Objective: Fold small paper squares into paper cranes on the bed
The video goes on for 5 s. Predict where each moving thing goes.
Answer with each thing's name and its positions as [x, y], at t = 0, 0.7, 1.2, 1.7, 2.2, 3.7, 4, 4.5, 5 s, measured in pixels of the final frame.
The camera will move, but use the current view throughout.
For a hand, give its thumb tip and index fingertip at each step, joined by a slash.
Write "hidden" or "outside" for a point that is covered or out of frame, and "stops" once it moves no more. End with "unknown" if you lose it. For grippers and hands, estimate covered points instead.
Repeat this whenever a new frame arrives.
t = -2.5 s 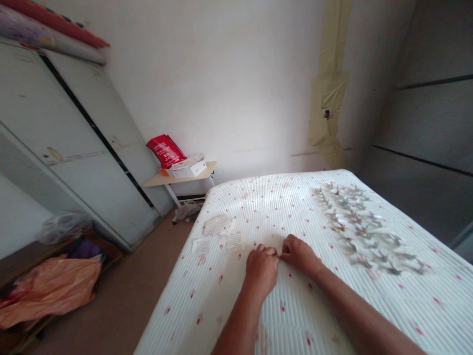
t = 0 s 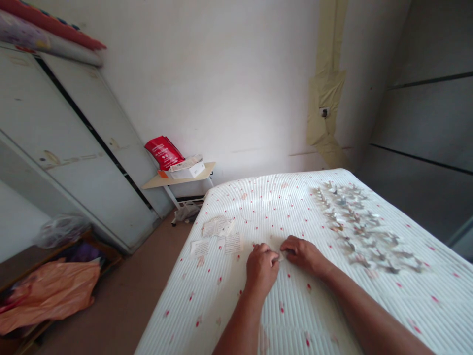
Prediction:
left hand: [276, 261]/[280, 261] [272, 260]/[280, 262] [273, 261]/[279, 262] [273, 259]/[277, 264] [271, 261]/[279, 260] [272, 265]/[280, 262] [271, 266]/[278, 264] [274, 271]/[279, 267] [275, 271]/[279, 266]
right hand: [292, 255]/[282, 254] [286, 255]/[282, 261] [285, 253]/[281, 260] [282, 251]/[282, 256] [282, 251]/[281, 255] [285, 252]/[283, 256] [284, 253]/[283, 255] [286, 254]/[284, 256] [288, 253]/[284, 254]

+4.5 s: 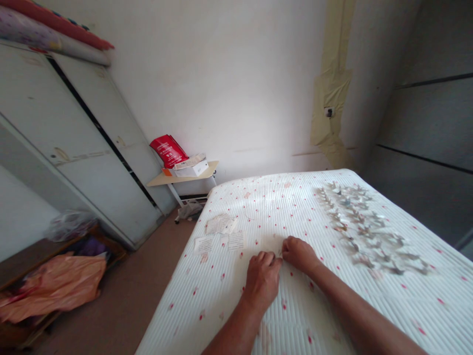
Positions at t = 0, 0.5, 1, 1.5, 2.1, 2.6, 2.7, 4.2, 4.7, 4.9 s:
left hand: [276, 269]/[282, 265] [278, 269]/[282, 264] [278, 268]/[282, 264] [279, 268]/[282, 264] [278, 267]/[282, 267] [279, 266]/[280, 265] [279, 267]/[280, 266] [272, 251]/[277, 250] [273, 259]/[278, 260] [275, 259]/[278, 263]

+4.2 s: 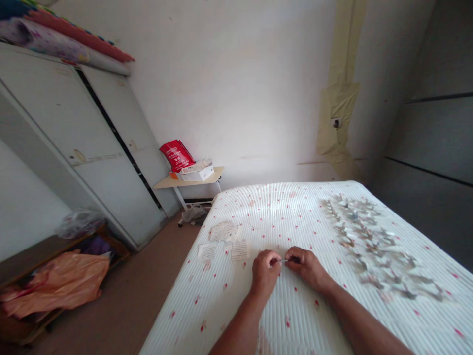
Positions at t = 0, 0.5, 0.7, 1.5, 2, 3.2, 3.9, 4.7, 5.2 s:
left hand: [276, 264]/[281, 263] [276, 271]/[282, 273] [279, 272]/[282, 276] [279, 270]/[281, 276] [277, 270]/[279, 274] [277, 268]/[279, 268] stops
right hand: [290, 263]/[288, 264] [289, 266]/[289, 273] [289, 269]/[288, 275] [288, 264]/[288, 271] [286, 261]/[288, 268] [291, 266]/[289, 267] [295, 263]/[290, 264] [292, 266]/[288, 268] [291, 265]/[287, 267]

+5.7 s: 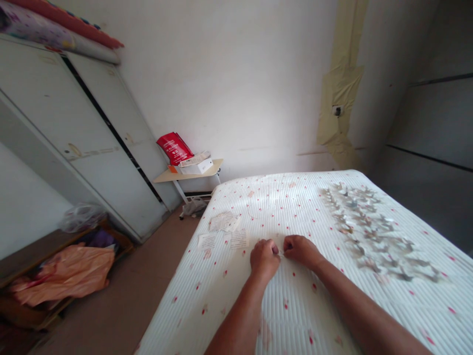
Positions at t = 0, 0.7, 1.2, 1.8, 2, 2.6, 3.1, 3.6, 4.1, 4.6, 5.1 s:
left hand: [273, 255]/[276, 255] [271, 256]/[278, 243] [276, 254]/[280, 249] [277, 256]/[276, 257] [278, 255]/[277, 258] [275, 252]/[278, 255] [282, 255]/[281, 257] [281, 252]/[280, 254] [278, 249]/[277, 247] [278, 258]/[282, 248] [277, 255]/[285, 249]
right hand: [290, 252]/[287, 254] [297, 254]/[288, 253] [296, 258]/[287, 262] [299, 256]/[291, 256] [294, 255]/[288, 252] [294, 251]/[287, 250] [288, 245]/[287, 244] [288, 247]/[287, 243] [291, 249]/[288, 251] stops

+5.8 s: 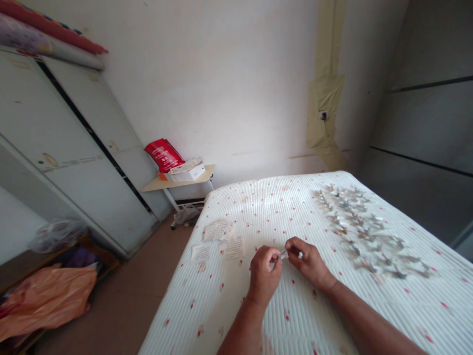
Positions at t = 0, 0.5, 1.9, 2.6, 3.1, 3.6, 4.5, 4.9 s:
small folded paper square: [284, 254] [282, 257] [278, 259] [272, 251] [273, 250] [273, 250] [278, 257] [284, 256]
left hand: [276, 262]/[282, 259] [277, 260]/[278, 262] [276, 253]/[275, 262] [269, 248]/[269, 255] [270, 248]/[270, 254] [269, 248]/[270, 255] [276, 252]/[275, 248] [280, 261]/[284, 252]
right hand: [293, 255]/[289, 254] [287, 262]/[281, 258] [284, 259]/[286, 265] [336, 339]/[290, 302] unknown

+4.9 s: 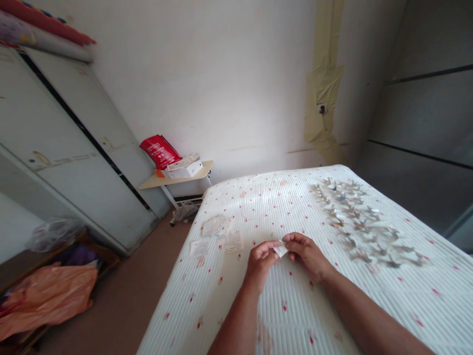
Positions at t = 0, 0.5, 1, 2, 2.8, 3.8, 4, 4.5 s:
left hand: [277, 254]/[281, 246] [280, 255]/[281, 245] [278, 254]/[281, 246] [271, 252]/[273, 239] [274, 250]/[277, 247] [274, 251]/[274, 249] [274, 253]/[276, 252] [278, 251]/[281, 251]
right hand: [286, 245]/[285, 242] [286, 245]/[285, 243] [285, 245]/[284, 243] [281, 251]/[278, 244] [280, 251]/[280, 247] [280, 249]/[279, 251] [280, 251]/[279, 252] [280, 247]/[284, 252]

